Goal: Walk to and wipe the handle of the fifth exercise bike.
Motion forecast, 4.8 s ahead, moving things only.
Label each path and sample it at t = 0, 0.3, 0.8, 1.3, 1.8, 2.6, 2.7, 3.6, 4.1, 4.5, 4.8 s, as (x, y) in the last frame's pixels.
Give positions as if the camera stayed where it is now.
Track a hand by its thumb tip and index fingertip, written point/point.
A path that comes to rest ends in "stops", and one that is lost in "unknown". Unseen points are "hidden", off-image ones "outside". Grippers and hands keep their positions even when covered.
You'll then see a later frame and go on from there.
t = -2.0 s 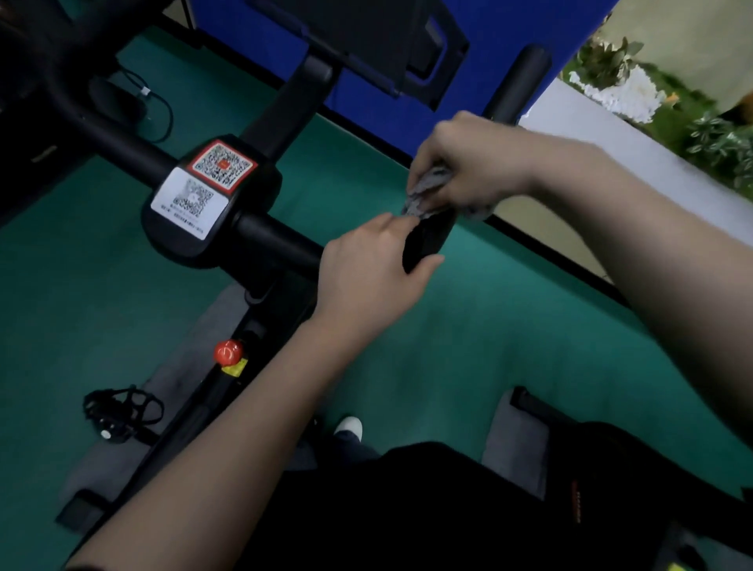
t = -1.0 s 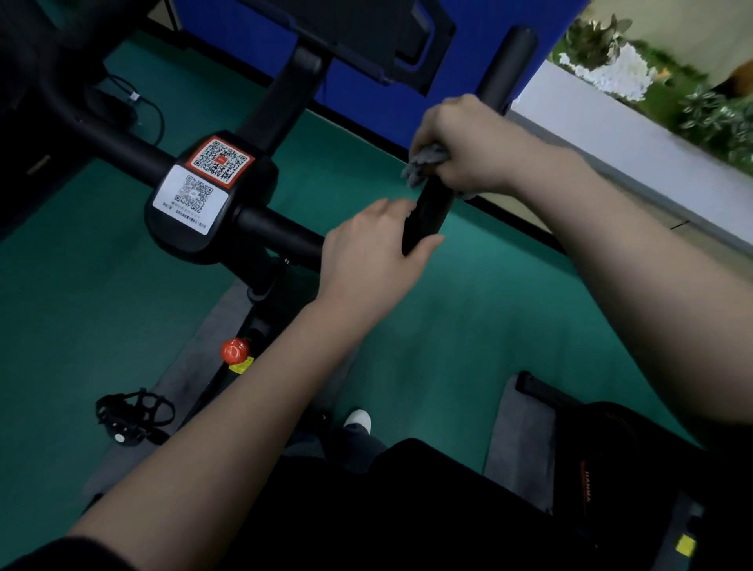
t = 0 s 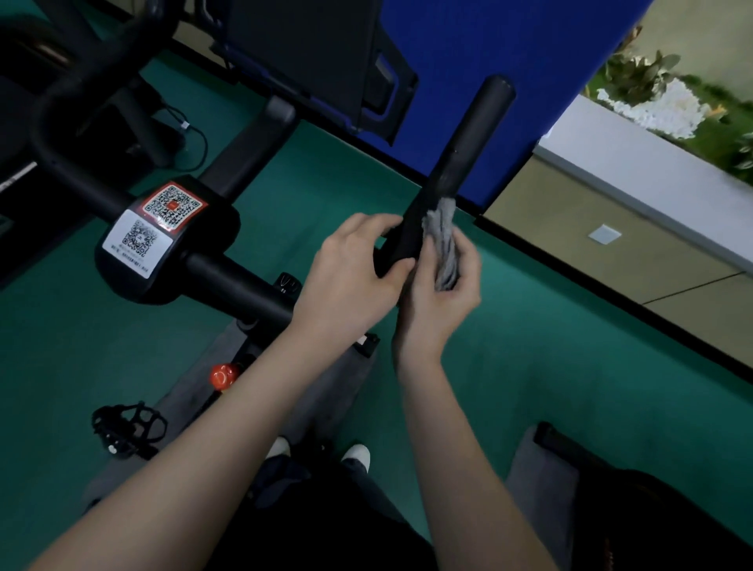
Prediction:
gray cleaning cloth: (442, 241) (448, 227) (468, 207) (441, 167) (439, 158) (467, 168) (476, 157) (502, 88) (501, 89) (461, 96) (439, 124)
left hand: (405, 258)/(403, 218) (405, 258)/(405, 219) (432, 216)/(427, 179) (426, 214)/(428, 185) (432, 205)/(429, 173) (451, 174)/(455, 143) (452, 173)/(455, 142) (466, 159)/(465, 123) (467, 159)/(466, 125) (468, 162)/(459, 126) (449, 181)/(448, 151)
right hand: (430, 244)/(441, 230) (438, 230)/(438, 223) (452, 212)/(459, 200) (454, 182)/(443, 151) (446, 176)/(434, 151) (469, 148)/(466, 128) (478, 132)/(472, 116) (510, 90)/(493, 62) (514, 81)/(489, 64) (476, 73)/(462, 88) (460, 110)/(441, 115)

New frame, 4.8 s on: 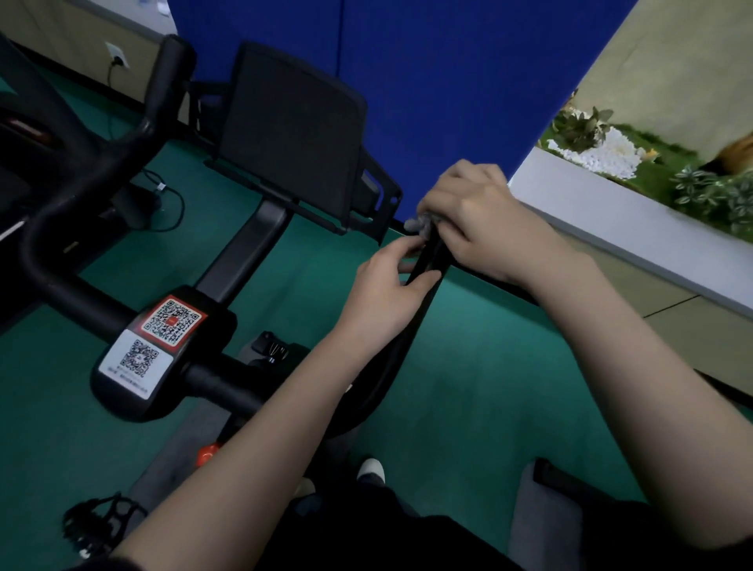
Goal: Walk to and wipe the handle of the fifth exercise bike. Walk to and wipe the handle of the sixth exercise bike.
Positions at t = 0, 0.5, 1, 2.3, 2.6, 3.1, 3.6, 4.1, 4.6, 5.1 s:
gray cleaning cloth: (421, 224) (484, 196) (581, 300) (603, 250) (557, 204) (530, 140) (435, 105) (353, 65) (255, 38) (165, 52)
left hand: (435, 271)/(431, 242) (430, 280)/(426, 244) (518, 293)/(505, 252) (528, 258)/(503, 240) (491, 223)/(464, 213) (467, 173)/(440, 179) (394, 147)/(373, 157) (322, 110)/(304, 124) (245, 90)/(231, 111) (184, 109)/(176, 134)
right hand: (440, 213)/(423, 215) (494, 188)/(486, 174) (595, 282)/(585, 271) (604, 241)/(604, 234) (556, 193)/(553, 189) (527, 130)/(523, 130) (428, 97)/(425, 94) (344, 58)/(341, 54) (244, 31)/(240, 34) (151, 47)/(147, 49)

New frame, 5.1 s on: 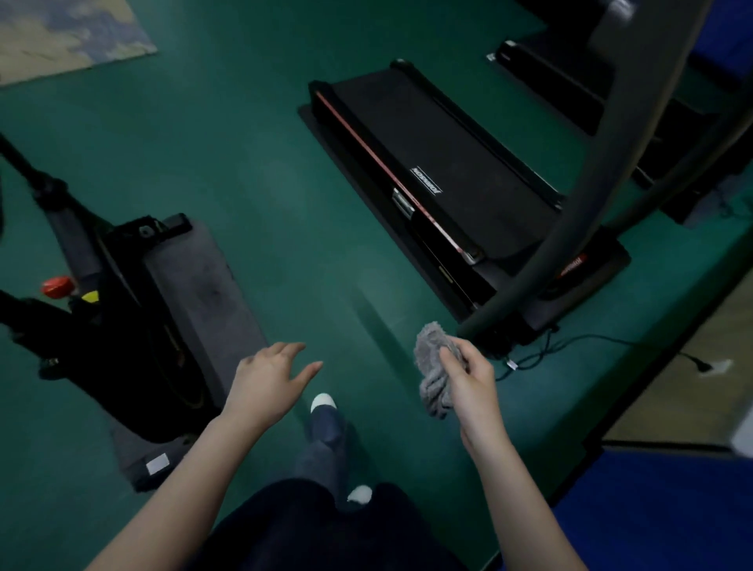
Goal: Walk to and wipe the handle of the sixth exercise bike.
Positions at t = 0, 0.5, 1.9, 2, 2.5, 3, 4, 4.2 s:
gray cleaning cloth: (434, 369) (345, 229) (143, 69) (107, 64) outside outside outside outside
left hand: (319, 360)/(302, 342) (253, 244)/(234, 238) (124, 134)/(100, 153) (101, 134)/(76, 154) (41, 192)/(22, 229) (50, 180)/(66, 228) outside outside
right hand: (440, 350)/(433, 343) (347, 214)/(337, 205) (131, 64)/(118, 58) (93, 59)/(79, 53) outside outside outside outside

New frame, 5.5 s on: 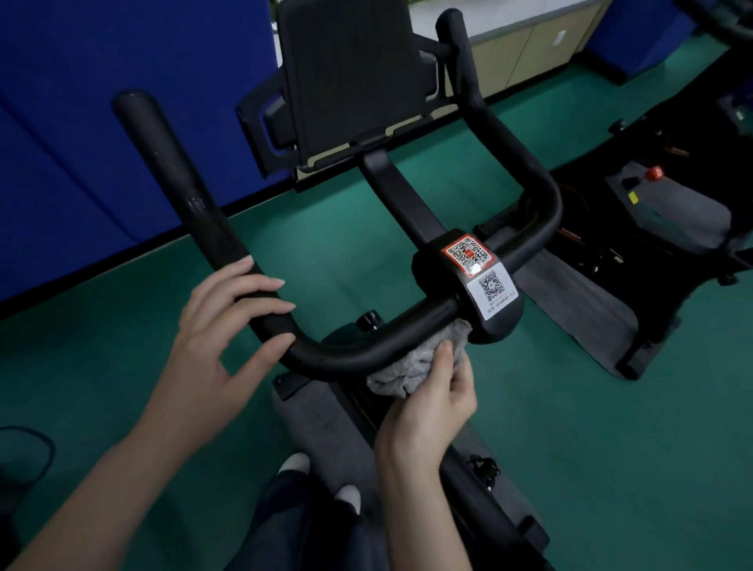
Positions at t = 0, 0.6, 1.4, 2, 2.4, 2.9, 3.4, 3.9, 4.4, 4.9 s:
gray cleaning cloth: (416, 363) (373, 407) (313, 355) (318, 344) (290, 343) (293, 349) (388, 381) (333, 408) (235, 383) (234, 399)
left hand: (291, 330)/(294, 310) (292, 329)/(294, 312) (277, 330)/(288, 306) (258, 351)/(272, 292) (240, 338)/(251, 274) (243, 328)/(250, 273) (253, 319)/(250, 270) (250, 324)/(242, 269) (226, 313)/(236, 267) (191, 259)/(208, 218)
right hand: (446, 347)/(434, 335) (386, 377)/(376, 361) (318, 356)/(316, 330) (324, 338)/(317, 334) (290, 338)/(280, 313) (300, 367)/(289, 333) (392, 371)/(406, 357) (349, 394)/(367, 372) (256, 363)/(281, 366) (234, 385)/(247, 369)

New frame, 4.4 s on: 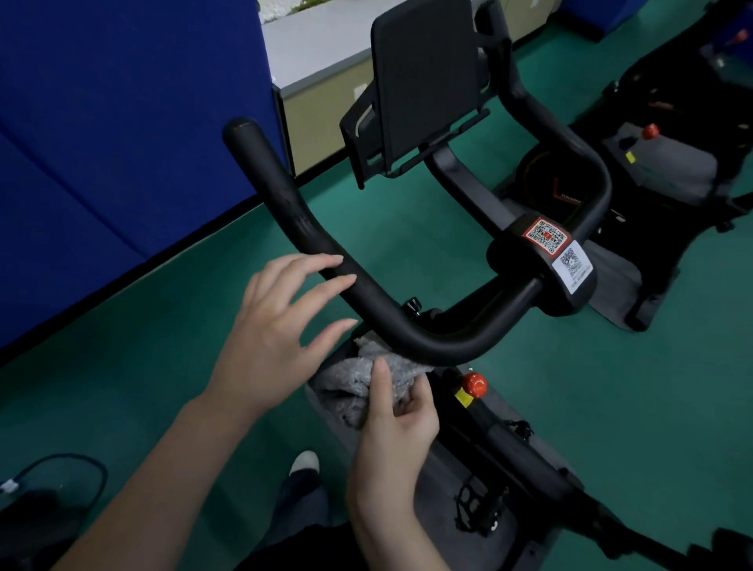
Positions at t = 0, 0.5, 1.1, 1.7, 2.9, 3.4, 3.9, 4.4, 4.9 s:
gray cleaning cloth: (362, 379) (398, 390) (343, 269) (314, 233) (231, 126) (220, 128) (252, 165) (313, 240) (314, 250)
left hand: (351, 317)/(349, 275) (315, 272)/(319, 232) (265, 219)/(266, 175) (256, 185)/(223, 125) (286, 212)/(239, 157) (291, 210)/(247, 166) (308, 238)/(278, 200) (353, 295)/(318, 274) (382, 298)/(347, 288)
right hand: (381, 358)/(396, 358) (393, 379)/(403, 363) (345, 284)/(341, 240) (317, 231)/(304, 200) (235, 117)/(199, 100) (225, 117)/(197, 113) (278, 169)/(248, 158) (327, 238)/(302, 238) (328, 249)/(300, 253)

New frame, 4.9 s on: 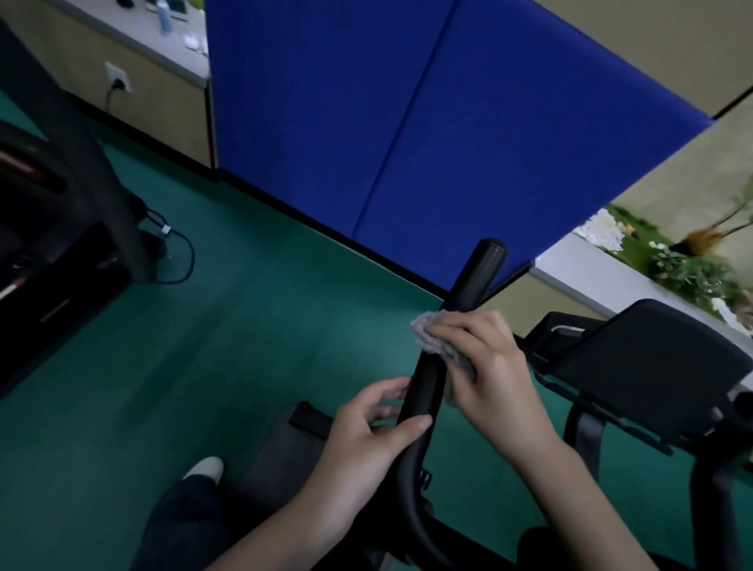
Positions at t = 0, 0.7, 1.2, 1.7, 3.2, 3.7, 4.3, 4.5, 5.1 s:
gray cleaning cloth: (438, 339) (413, 369) (418, 334) (445, 272) (489, 289) (463, 325) (452, 387) (447, 417) (447, 460)
left hand: (428, 420)/(420, 383) (426, 418)/(416, 391) (434, 420)/(417, 385) (448, 360)/(434, 335) (437, 372)/(435, 342) (441, 364)/(439, 341) (421, 394)/(427, 352) (415, 403)/(426, 360) (415, 403)/(422, 364)
right hand: (444, 351)/(430, 330) (415, 355)/(390, 362) (426, 316)/(402, 323) (440, 258)/(433, 264) (499, 273)/(493, 258) (476, 303)/(463, 293) (453, 364)/(434, 356) (449, 388)/(429, 377) (447, 427)/(445, 428)

